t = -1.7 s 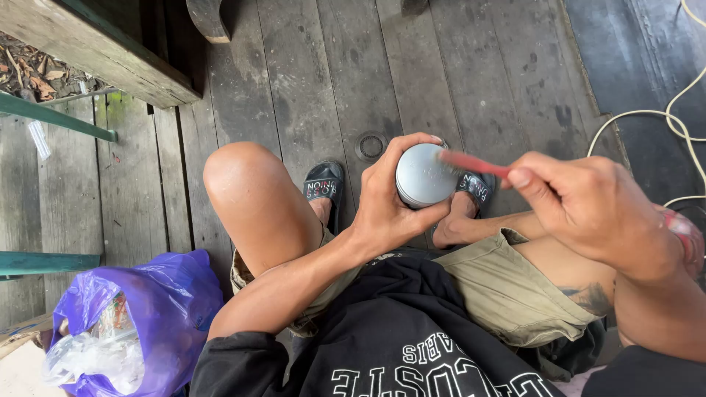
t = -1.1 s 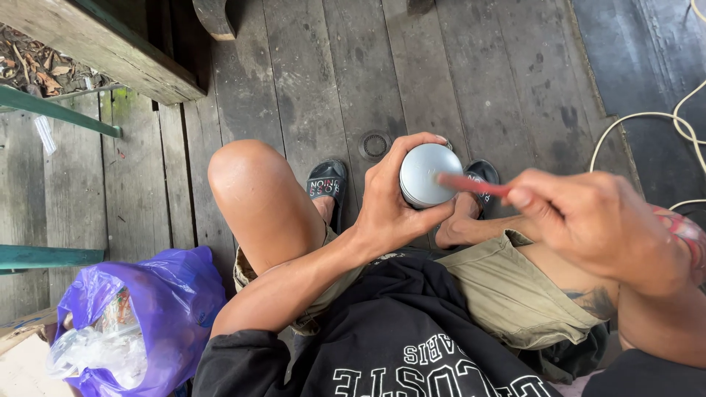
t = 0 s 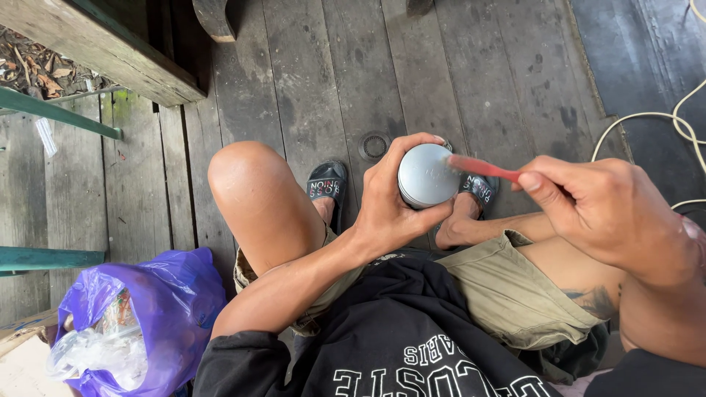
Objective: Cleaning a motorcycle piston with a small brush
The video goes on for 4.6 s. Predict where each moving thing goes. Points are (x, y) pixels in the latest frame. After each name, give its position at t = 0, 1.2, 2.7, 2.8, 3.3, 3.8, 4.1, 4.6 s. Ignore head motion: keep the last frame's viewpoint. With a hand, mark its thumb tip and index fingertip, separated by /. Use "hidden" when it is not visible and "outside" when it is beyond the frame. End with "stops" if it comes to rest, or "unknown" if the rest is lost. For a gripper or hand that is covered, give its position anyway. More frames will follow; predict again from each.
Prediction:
small red-handled brush: (509, 175) (511, 200) (499, 176) (498, 175) (493, 182) (488, 187) (487, 186) (479, 194)
right hand: (530, 181)/(527, 188) (521, 218)/(523, 199) (517, 195)/(499, 167) (513, 195)/(495, 165) (511, 200)/(491, 171) (505, 207)/(484, 177) (505, 205)/(484, 175) (499, 211)/(479, 186)

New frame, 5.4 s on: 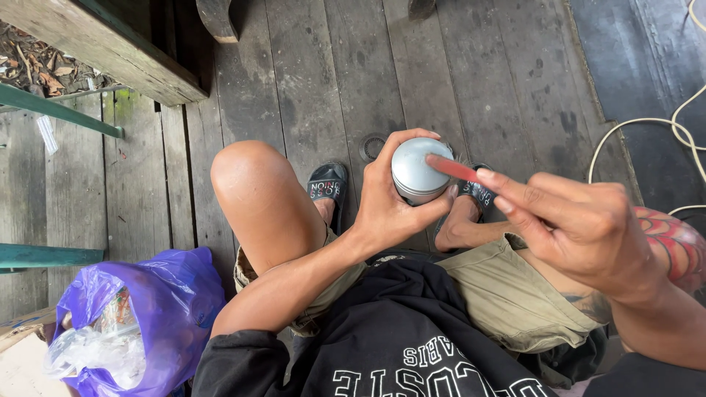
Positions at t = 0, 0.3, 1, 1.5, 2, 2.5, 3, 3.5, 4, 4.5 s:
silver motorcycle piston: (422, 170) (422, 171) (427, 175) (424, 175) (424, 175) (426, 175) (417, 169) (401, 158) (397, 147) (408, 135)
small red-handled brush: (488, 182) (492, 174) (499, 173) (495, 183) (489, 202) (500, 197) (502, 192) (559, 148) (576, 99) (486, 105)
left hand: (453, 189)/(435, 141) (453, 189)/(433, 141) (456, 192)/(437, 143) (456, 193)/(437, 143) (442, 198)/(433, 143) (449, 197)/(433, 143) (443, 186)/(424, 137) (435, 169)/(405, 123) (437, 159)/(403, 111) (452, 147)/(418, 96)
right hand: (506, 197)/(487, 175) (508, 191)/(491, 167) (516, 188)/(498, 166) (510, 202)/(494, 177) (506, 213)/(485, 191) (516, 207)/(500, 185) (516, 201)/(501, 179) (572, 160)/(556, 127) (582, 110)/(565, 96) (494, 111)/(480, 106)

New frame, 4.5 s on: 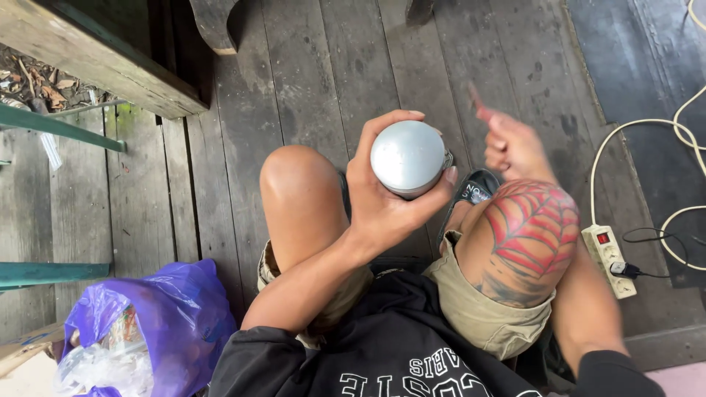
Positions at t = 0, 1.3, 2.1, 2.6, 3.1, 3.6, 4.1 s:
silver motorcycle piston: (407, 159) (394, 66) (383, 59) (386, 50) (389, 85) (390, 110) (405, 127)
small red-handled brush: (485, 115) (447, 39) (433, 40) (427, 54) (443, 68) (432, 124) (463, 113)
left hand: (451, 170)/(416, 122) (377, 11)/(425, 35) (363, 10)/(409, 27) (367, 6)/(410, 22) (375, 44)/(410, 58) (374, 71)/(419, 85) (393, 81)/(435, 98)
right hand: (493, 121)/(479, 115) (474, 50)/(439, 29) (459, 43)/(434, 28) (453, 59)/(423, 43) (478, 67)/(446, 54) (455, 132)/(425, 109) (486, 112)/(460, 96)

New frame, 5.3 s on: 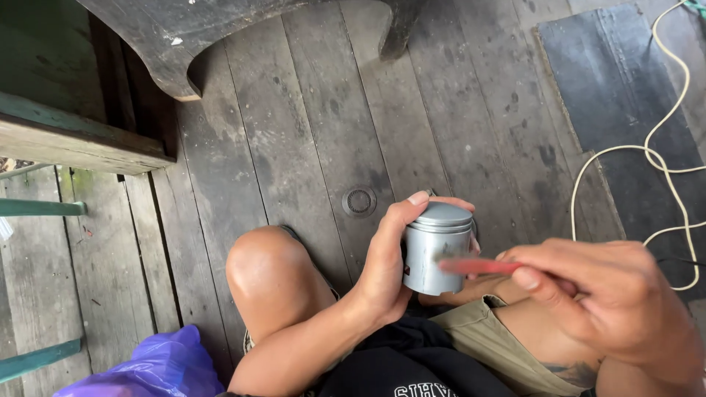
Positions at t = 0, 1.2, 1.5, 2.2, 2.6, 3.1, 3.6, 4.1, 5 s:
silver motorcycle piston: (438, 248) (390, 218) (392, 219) (398, 222) (397, 222) (420, 224) (415, 217) (420, 218) (427, 220)
small red-handled brush: (507, 269) (441, 261) (471, 221) (476, 218) (473, 224) (494, 237) (493, 207) (489, 220) (480, 244)
left hand: (424, 193)/(472, 214) (369, 170)/(420, 182) (371, 171)/(422, 183) (381, 175)/(427, 186) (380, 175)/(426, 186) (448, 255)/(430, 182) (449, 238)/(425, 183) (452, 244)/(433, 186) (460, 248)/(439, 183)
right hand: (525, 278)/(512, 259) (458, 263)/(453, 251) (488, 222)/(488, 212) (493, 225)/(486, 208) (491, 230)/(483, 214) (508, 233)/(498, 230) (507, 207)/(499, 203) (506, 220)/(499, 211) (497, 246)/(487, 237)

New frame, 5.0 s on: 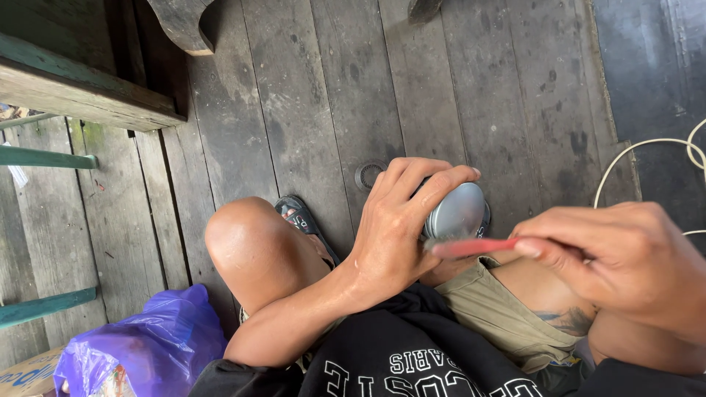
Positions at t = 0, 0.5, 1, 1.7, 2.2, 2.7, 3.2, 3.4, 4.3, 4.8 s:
silver motorcycle piston: (455, 215) (452, 217) (454, 217) (453, 216) (440, 209) (440, 209) (450, 220) (449, 221) (432, 206) (433, 205)
small red-handled brush: (507, 245) (527, 213) (517, 237) (527, 230) (511, 225) (530, 202) (505, 211) (526, 195) (501, 241) (514, 209)
left hand: (487, 248)/(473, 176) (463, 232)/(472, 177) (485, 247)/(472, 180) (476, 245)/(470, 181) (464, 235)/(456, 174) (465, 237)/(457, 172) (481, 238)/(471, 185) (480, 238)/(467, 180) (474, 237)/(449, 168) (463, 230)/(454, 169)
right hand: (527, 250)/(517, 238) (543, 219)/(537, 208) (534, 243)/(527, 230) (544, 234)/(537, 222) (526, 235)/(517, 218) (547, 203)/(538, 199) (527, 216)/(516, 207) (544, 199)/(529, 201) (518, 244)/(508, 238) (533, 213)/(522, 211)

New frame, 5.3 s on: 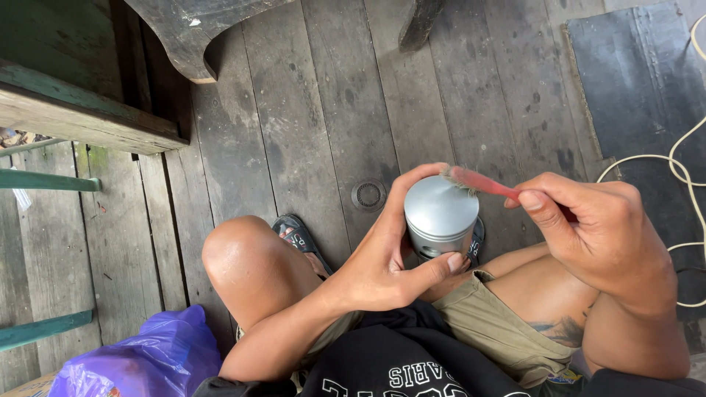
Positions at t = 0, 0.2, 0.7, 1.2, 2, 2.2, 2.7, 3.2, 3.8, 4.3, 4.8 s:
silver motorcycle piston: (441, 217) (446, 217) (459, 227) (481, 254) (485, 245) (485, 240) (467, 248) (487, 231) (478, 239) (486, 227) (486, 230)
small red-handled brush: (511, 193) (512, 185) (530, 193) (503, 224) (487, 203) (490, 194) (473, 187) (503, 169) (489, 179) (500, 168) (507, 167)
left hand: (457, 257)/(443, 168) (443, 249)/(436, 171) (451, 251)/(453, 191) (460, 244)/(490, 222) (459, 275)/(475, 249) (454, 284)/(475, 250) (457, 281)/(473, 251) (456, 257)/(465, 221) (464, 265)/(466, 198) (444, 223)/(436, 208) (471, 248)/(464, 220)
right hand: (529, 198)/(514, 204) (529, 190)/(517, 198) (521, 228)/(527, 215) (488, 282)/(514, 223) (468, 249)/(507, 207) (478, 236)/(509, 199) (476, 212)/(486, 202) (508, 195)/(513, 183) (492, 205)/(502, 188) (501, 201)/(522, 175) (509, 202)/(527, 176)

